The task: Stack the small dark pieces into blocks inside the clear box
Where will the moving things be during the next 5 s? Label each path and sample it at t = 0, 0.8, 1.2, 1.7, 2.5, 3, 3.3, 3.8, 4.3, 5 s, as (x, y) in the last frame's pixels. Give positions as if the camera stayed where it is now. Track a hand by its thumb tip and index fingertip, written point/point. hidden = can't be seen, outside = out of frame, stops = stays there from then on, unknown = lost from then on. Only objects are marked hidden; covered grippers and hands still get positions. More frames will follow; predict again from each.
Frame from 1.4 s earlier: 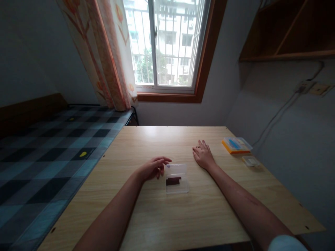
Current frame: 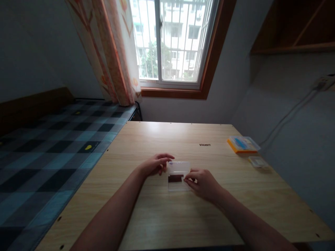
small dark piece: (200, 145) (200, 145) (200, 145) (200, 145) (200, 145) (200, 145) (199, 146) (199, 153) (199, 158) (183, 179)
right hand: (187, 180)/(185, 183) (190, 183)/(185, 185) (188, 183)/(183, 184) (188, 182)/(182, 183) (202, 163)/(198, 161) (203, 152)/(202, 144) (200, 150)/(199, 147) (205, 153)/(199, 149) (200, 157)/(199, 158) (187, 181)/(184, 184)

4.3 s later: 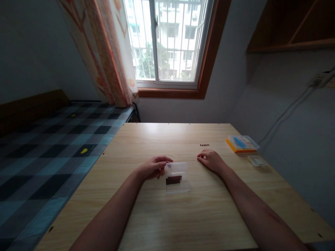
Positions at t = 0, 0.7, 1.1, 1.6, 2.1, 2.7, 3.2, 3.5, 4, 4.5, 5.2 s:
small dark piece: (198, 158) (182, 181) stops
left hand: (167, 164)/(171, 163) (169, 166)/(173, 164) (170, 167)/(174, 164) (171, 174)/(175, 169) stops
right hand: (199, 158)/(198, 159) (186, 184)/(183, 187) (187, 181)/(186, 186) (189, 183)/(189, 188) (188, 179)/(189, 185) (186, 180)/(188, 185) (186, 180)/(188, 186) (187, 180)/(189, 185) (187, 183)/(190, 189) (186, 182)/(189, 187) (185, 185)/(187, 191)

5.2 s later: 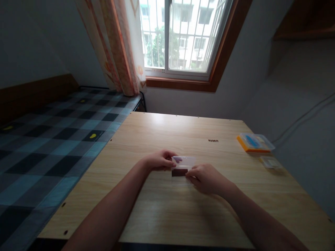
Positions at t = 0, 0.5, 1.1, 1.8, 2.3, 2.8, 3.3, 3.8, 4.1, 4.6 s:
small dark piece: (209, 140) (209, 140) (209, 140) (209, 146) (207, 151) (207, 150) (207, 147) (207, 149) (205, 153) (186, 175)
left hand: (177, 167)/(180, 163) (177, 167)/(180, 163) (177, 166)/(180, 162) (175, 156)/(179, 153) (168, 144)/(176, 148) (168, 138)/(174, 144) (168, 143)/(172, 151) (163, 142)/(168, 151) (164, 144)/(169, 153) (171, 151)/(176, 156)
right hand: (191, 178)/(192, 184) (192, 178)/(194, 184) (216, 144)/(216, 138) (209, 148)/(208, 147) (209, 151)/(207, 152) (212, 148)/(207, 145) (208, 149)/(206, 146) (208, 150)/(207, 150) (207, 154)/(205, 154) (189, 178)/(186, 180)

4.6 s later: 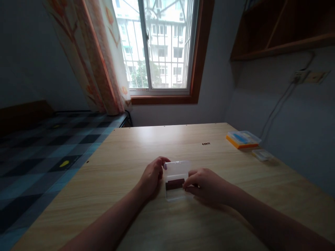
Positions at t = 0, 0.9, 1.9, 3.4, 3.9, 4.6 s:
left hand: (161, 159)/(169, 166) (173, 176)/(173, 172) (172, 176)/(174, 175) stops
right hand: (187, 190)/(184, 194) (199, 192)/(187, 197) (198, 185)/(189, 189) (197, 188)/(189, 194) stops

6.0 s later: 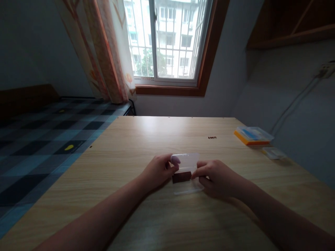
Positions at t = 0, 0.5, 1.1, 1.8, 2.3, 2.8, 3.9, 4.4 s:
small dark piece: (209, 138) (209, 138) (209, 138) (208, 144) (210, 151) (203, 178) (195, 181) (192, 178)
right hand: (202, 178)/(193, 183) (202, 178)/(193, 183) (216, 144)/(216, 134) (207, 145)/(206, 145) (211, 152)/(209, 155) (208, 179)/(203, 183) (208, 180)/(195, 184) (205, 180)/(193, 182)

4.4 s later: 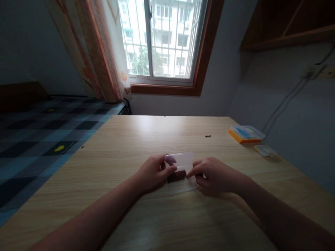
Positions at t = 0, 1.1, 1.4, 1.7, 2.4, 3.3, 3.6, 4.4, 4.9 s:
right hand: (200, 178)/(187, 181) (201, 179)/(187, 182) (201, 180)/(187, 183) (200, 180)/(185, 183) (206, 154)/(197, 155) (209, 141)/(210, 134) (209, 141)/(210, 135) (213, 142)/(211, 142) (215, 140)/(213, 140)

